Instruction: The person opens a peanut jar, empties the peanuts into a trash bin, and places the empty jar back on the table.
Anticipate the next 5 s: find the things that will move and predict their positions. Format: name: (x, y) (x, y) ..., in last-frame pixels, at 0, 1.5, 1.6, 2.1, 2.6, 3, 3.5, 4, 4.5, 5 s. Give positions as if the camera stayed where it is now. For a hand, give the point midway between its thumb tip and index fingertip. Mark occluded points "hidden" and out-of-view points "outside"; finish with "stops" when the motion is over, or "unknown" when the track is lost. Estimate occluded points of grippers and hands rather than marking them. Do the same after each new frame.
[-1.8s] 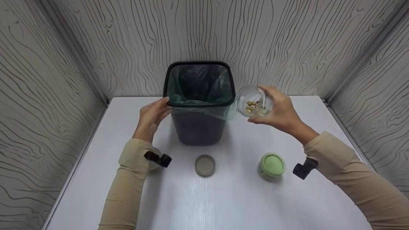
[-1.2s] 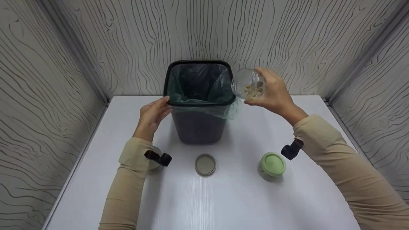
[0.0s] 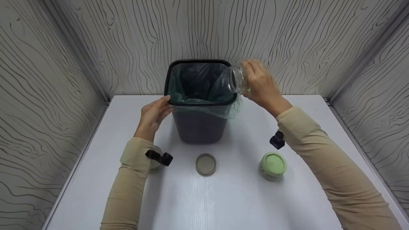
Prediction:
clear open jar: (239, 79) (229, 74) (228, 76) (227, 76) (227, 75) (228, 76) (226, 76) stops
right hand: (247, 82) (238, 73) (237, 73) (235, 73) (235, 74) (236, 74) (232, 75) (230, 76) (228, 75) (227, 76)

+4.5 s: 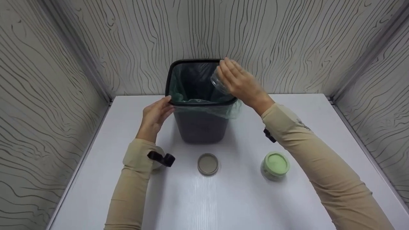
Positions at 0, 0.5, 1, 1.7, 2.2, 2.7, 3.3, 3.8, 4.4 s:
clear open jar: (223, 77) (224, 77) (224, 79) (223, 81) (223, 80) (223, 83) (225, 84) (230, 81) (237, 80)
right hand: (229, 74) (228, 76) (228, 80) (222, 84) (222, 85) (225, 85) (231, 84) (238, 78) (249, 80)

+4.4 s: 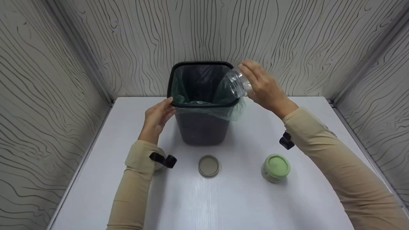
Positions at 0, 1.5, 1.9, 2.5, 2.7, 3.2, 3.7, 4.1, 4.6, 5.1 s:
clear open jar: (238, 82) (255, 109) (255, 115) (254, 123) (254, 127) (252, 134) (251, 139) (248, 145) (247, 150) (243, 156)
right hand: (250, 83) (261, 114) (261, 120) (259, 128) (258, 132) (256, 139) (255, 144) (252, 151) (250, 157) (247, 162)

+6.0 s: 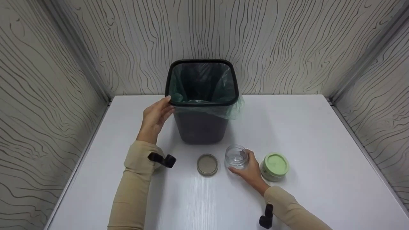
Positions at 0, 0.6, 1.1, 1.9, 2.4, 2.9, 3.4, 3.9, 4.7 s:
left hand: (175, 104) (175, 104) (175, 105) (174, 104) (174, 104) (172, 108) (171, 116) (175, 130) (180, 146)
right hand: (241, 164) (241, 166) (242, 166) (244, 168) (247, 169) (248, 169) (250, 172) (249, 176) (244, 182)

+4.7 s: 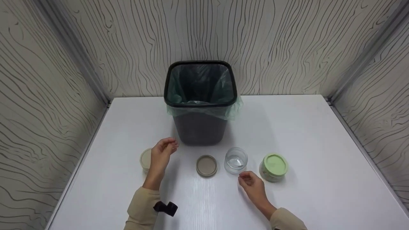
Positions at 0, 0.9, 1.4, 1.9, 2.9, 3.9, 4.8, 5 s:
jar with cream lid: (152, 161) (152, 161) (152, 161) (154, 160) (154, 160) (161, 162) (174, 167) (177, 168)
left hand: (179, 147) (174, 157) (167, 159) (160, 161) (157, 164) (163, 166) (178, 171) (182, 172)
right hand: (243, 182) (234, 185) (232, 187) (229, 189) (225, 187) (223, 189) (223, 185) (223, 186)

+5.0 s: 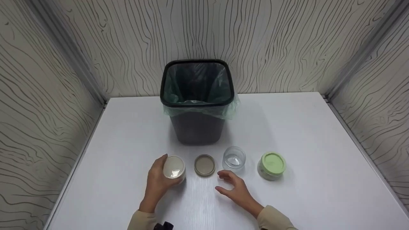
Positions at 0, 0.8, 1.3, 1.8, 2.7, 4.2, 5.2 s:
jar with cream lid: (174, 169) (187, 172) (195, 172) (201, 173) (209, 179) (213, 187) (212, 187)
left hand: (180, 172) (193, 175) (200, 176) (206, 176) (216, 183) (223, 190) (225, 189)

